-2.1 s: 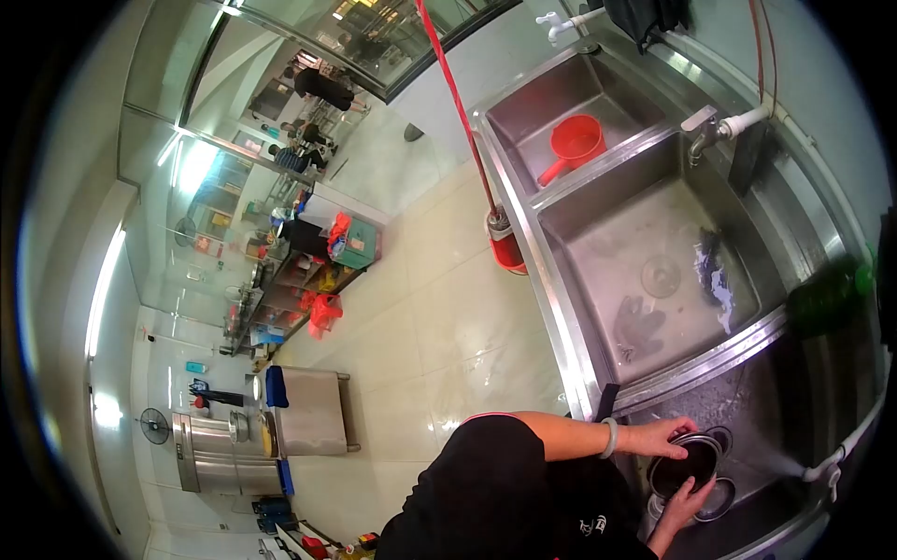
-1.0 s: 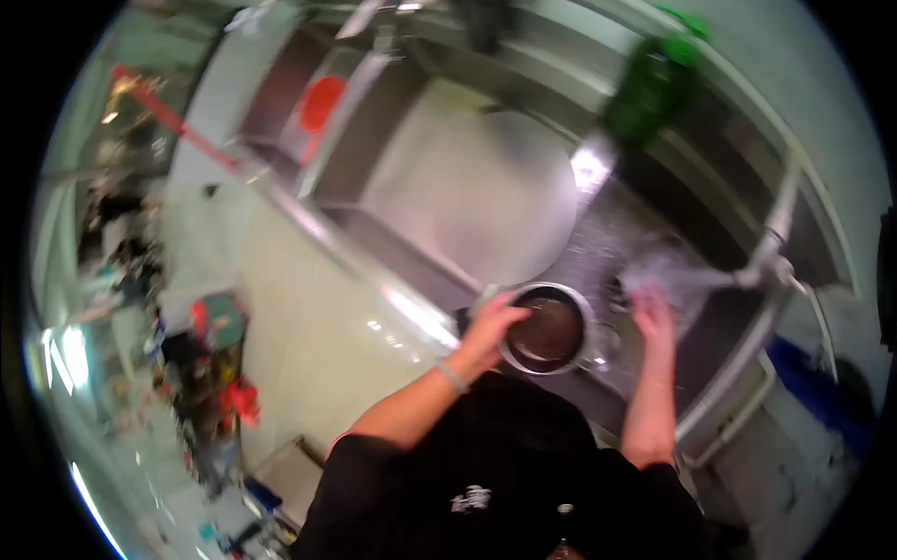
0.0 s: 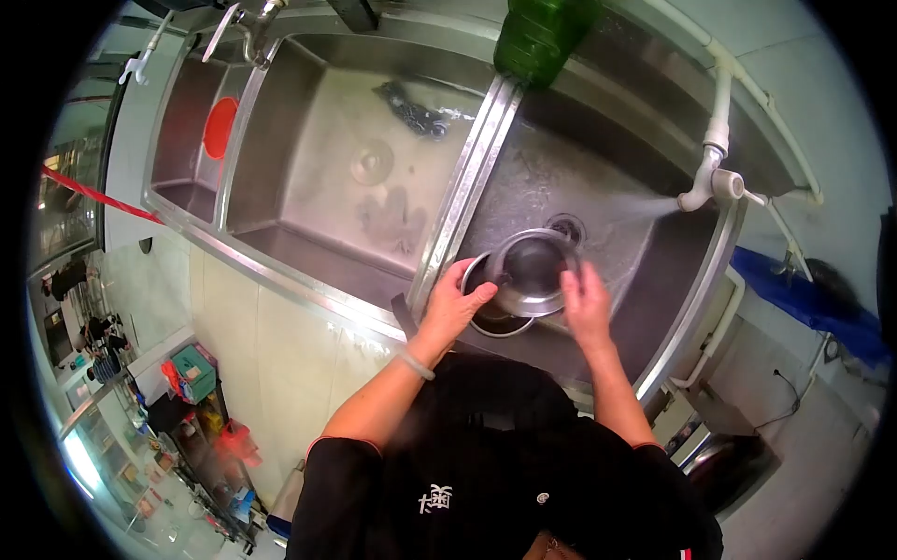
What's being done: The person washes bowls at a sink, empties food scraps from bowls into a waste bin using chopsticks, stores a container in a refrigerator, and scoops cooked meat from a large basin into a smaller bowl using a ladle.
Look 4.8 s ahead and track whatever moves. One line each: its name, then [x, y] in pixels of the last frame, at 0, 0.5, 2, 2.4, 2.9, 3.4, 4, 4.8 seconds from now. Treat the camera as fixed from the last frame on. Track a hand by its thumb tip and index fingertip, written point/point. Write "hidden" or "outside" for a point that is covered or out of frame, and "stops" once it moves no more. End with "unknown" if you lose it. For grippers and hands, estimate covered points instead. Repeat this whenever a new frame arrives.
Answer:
shallow steel bowl: [534, 272] [477, 296] [437, 352] hidden hidden hidden hidden hidden
shallow steel bowl: [549, 302] [540, 279] [541, 308] [415, 352] [392, 479] [330, 405] [356, 517] [312, 535]
white tap handle: [750, 195] [750, 195] [750, 195] [750, 195] [709, 145] hidden hidden hidden
left hand: [495, 282]/[483, 261] [455, 295]/[451, 263] [424, 337]/[424, 304] [394, 340]/[395, 312] [437, 424]/[433, 423] [330, 380]/[312, 360] [364, 519]/[363, 513] [310, 538]/[315, 537]
right hand: [569, 273]/[577, 260] [547, 292]/[549, 295] [582, 319]/[601, 296] [697, 268]/[741, 248] [712, 153]/[717, 131] [511, 302]/[518, 283] [341, 358]/[334, 356] [236, 428]/[235, 426]

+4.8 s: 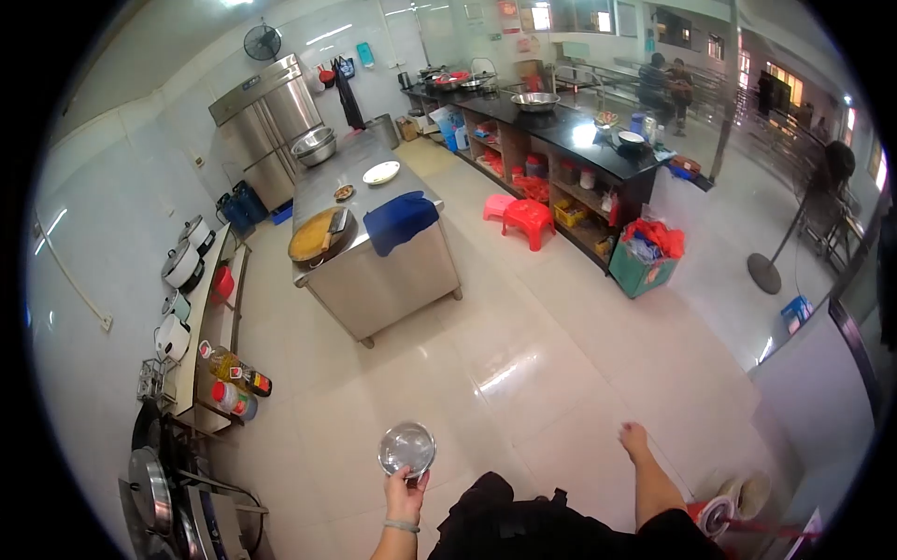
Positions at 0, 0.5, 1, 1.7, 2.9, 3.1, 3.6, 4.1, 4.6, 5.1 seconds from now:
shallow steel bowl: [406, 449] [430, 297] [467, 188] [447, 132] [432, 95] [437, 82] [445, 64] [447, 76] stops
left hand: [408, 470]/[401, 461] [431, 308]/[428, 306] [464, 192]/[465, 195] [442, 135]/[442, 137] [406, 111]/[406, 113] [413, 93]/[413, 95] [420, 96]/[420, 97] [432, 89]/[434, 90] [454, 82]/[455, 84] [463, 85]/[465, 87]
right hand: [623, 430]/[625, 424] [588, 357]/[589, 357] [599, 262]/[600, 262] [461, 128]/[456, 126] [436, 96]/[435, 95] [440, 84]/[440, 83] [447, 66]/[448, 66] [453, 73]/[453, 74] [477, 72]/[478, 72] [488, 78]/[489, 79]

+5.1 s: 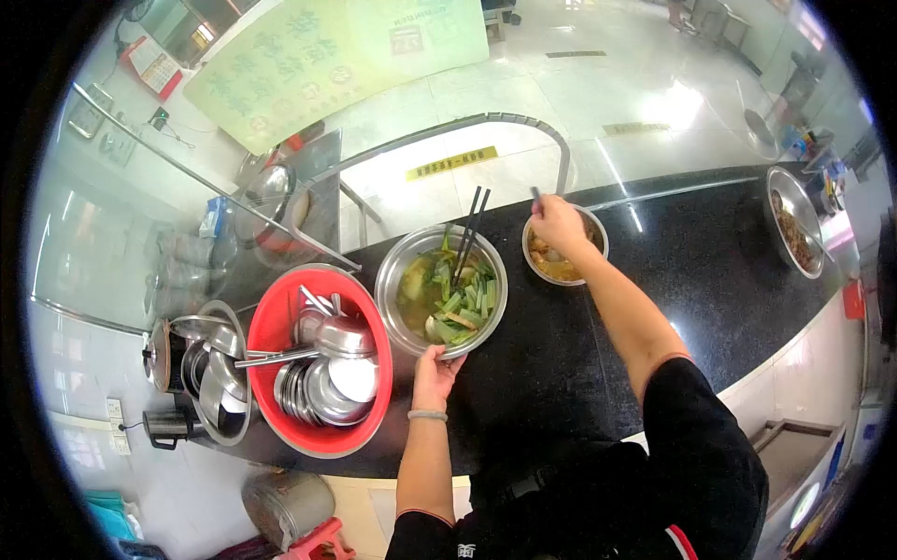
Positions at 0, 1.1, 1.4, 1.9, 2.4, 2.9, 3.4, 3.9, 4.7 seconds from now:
large steel vegetable bowl: [442, 291] [509, 390] [544, 398] [544, 402] [548, 399] [556, 406] [613, 399] [781, 339] [835, 271]
black chopsticks: [469, 234] [556, 348] [587, 378] [592, 383] [614, 393] [629, 408] [675, 387] [803, 346] [842, 277]
small deep steel bowl: [565, 245] [632, 314] [673, 433] [614, 512] [587, 518] [559, 523] [644, 516] [743, 482] [847, 349]
metal spoon: [538, 203] [664, 337] [677, 465] [600, 544] [567, 550] [531, 551] [625, 557] [732, 516] [851, 373]
left hand: [440, 346]/[447, 337] [484, 453]/[489, 434] [495, 452]/[502, 442] [480, 448]/[492, 438] [481, 427]/[502, 408] [480, 422]/[501, 414] [545, 436]/[567, 411] [759, 357]/[762, 343] [835, 282]/[833, 282]
right hand: [538, 217]/[540, 212] [658, 334]/[654, 327] [683, 467]/[683, 463] [604, 549]/[615, 540] [570, 552]/[589, 546] [534, 555]/[557, 554] [630, 554]/[652, 547] [745, 510]/[756, 504] [860, 362]/[862, 355]

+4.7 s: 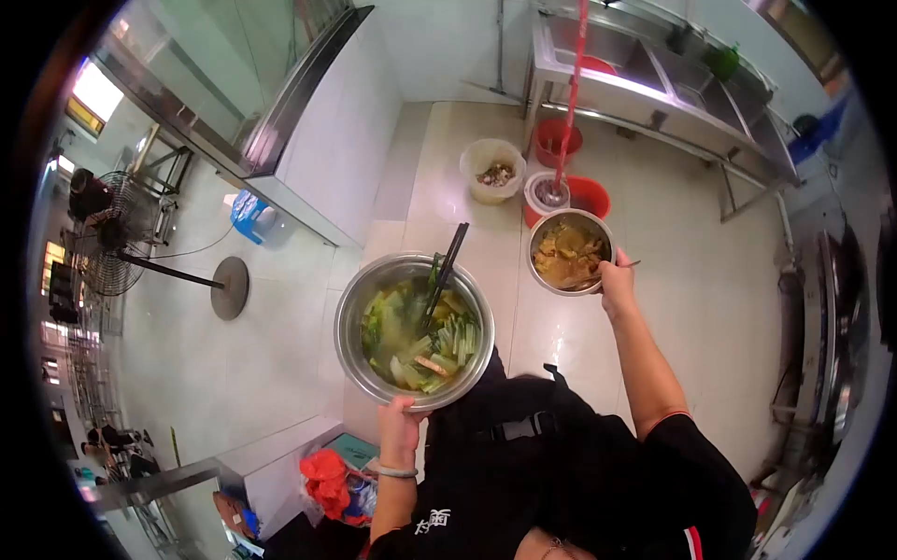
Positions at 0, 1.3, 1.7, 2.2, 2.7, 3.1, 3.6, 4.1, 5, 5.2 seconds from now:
large steel vegetable bowl: [413, 332] [415, 248] [414, 276] [414, 270] [414, 274] [413, 238] [422, 231] [448, 238] [471, 211] [471, 200]
black chopsticks: [443, 277] [453, 208] [455, 235] [457, 234] [456, 242] [440, 202] [429, 179] [465, 196] [500, 184] [500, 186]
small deep steel bowl: [570, 252] [484, 162] [478, 168] [487, 188] [488, 207] [598, 300] [799, 148] hidden hidden hidden
metal spoon: [608, 272] hidden [484, 159] [495, 187] [561, 248] [624, 314] hidden hidden hidden hidden
left hand: [408, 398]/[411, 388] [404, 291]/[395, 283] [401, 320]/[393, 310] [398, 316]/[391, 304] [396, 316]/[388, 303] [402, 288]/[406, 285] [426, 291]/[427, 283] [444, 288]/[442, 284] [469, 227]/[458, 237] [472, 214]/[459, 223]
right hand: [600, 265]/[597, 242] [497, 152]/[494, 135] [490, 156]/[489, 140] [502, 180]/[508, 170] [499, 203]/[509, 196] [621, 308]/[629, 295] [818, 174]/[812, 178] [572, 205]/[568, 194] [510, 184]/[509, 179] [516, 183]/[512, 180]

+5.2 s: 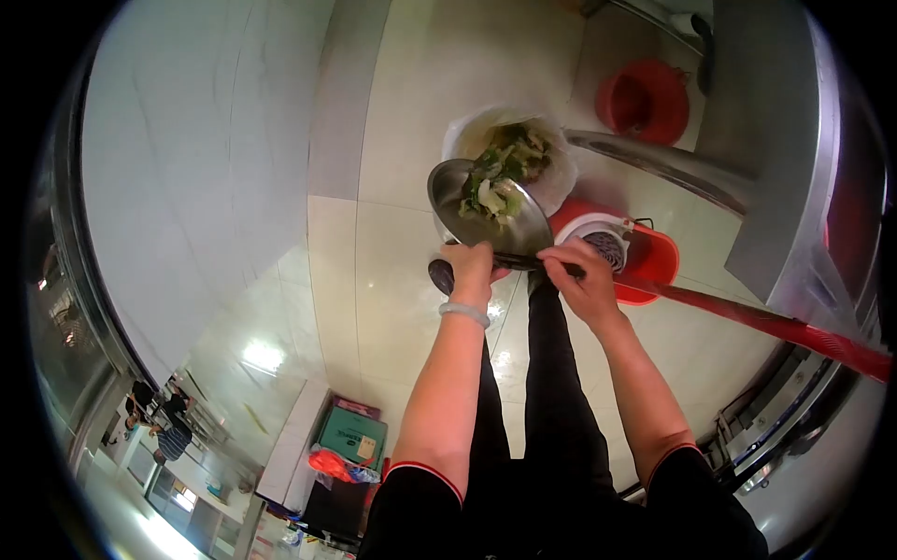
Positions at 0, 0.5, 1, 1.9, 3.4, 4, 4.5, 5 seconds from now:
large steel vegetable bowl: [489, 213] [516, 227] [477, 270] [442, 298] [456, 328] [734, 535] hidden hidden
black chopsticks: [528, 262] [538, 213] [534, 233] [477, 296] [540, 267] [675, 486] [859, 368] hidden
left hand: [488, 244]/[470, 241] [480, 272]/[462, 260] [467, 292]/[450, 275] [457, 311]/[448, 288] [436, 318]/[426, 305] [554, 469]/[574, 429] [855, 379]/[854, 368] unknown
right hand: [551, 264]/[547, 254] [554, 231]/[550, 220] [549, 248]/[547, 237] [509, 303]/[503, 295] [561, 284]/[559, 278] [667, 505]/[702, 475] [714, 487]/[721, 480] unknown

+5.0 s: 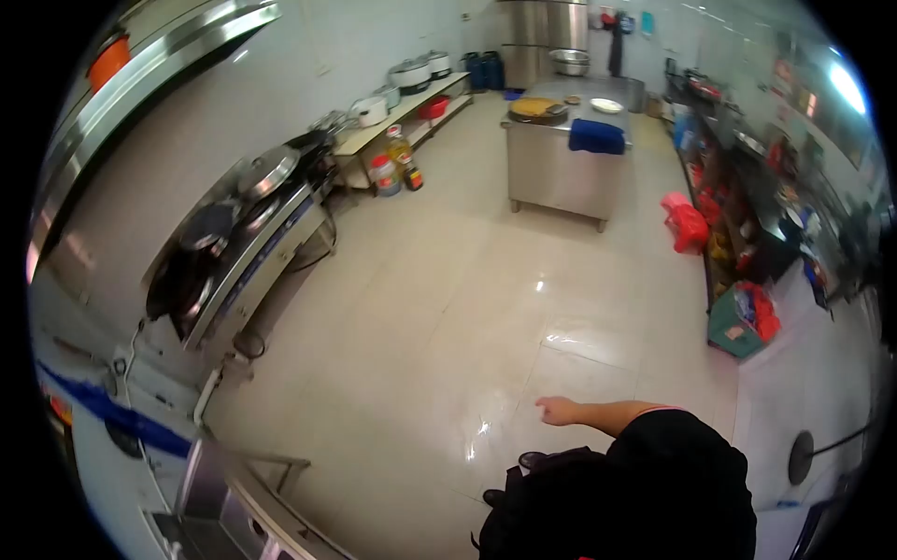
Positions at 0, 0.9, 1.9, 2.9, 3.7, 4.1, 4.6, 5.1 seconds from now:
white plate with red pattern: [605, 105] [605, 105] [605, 105] hidden [523, 172] [428, 272] [335, 486] outside

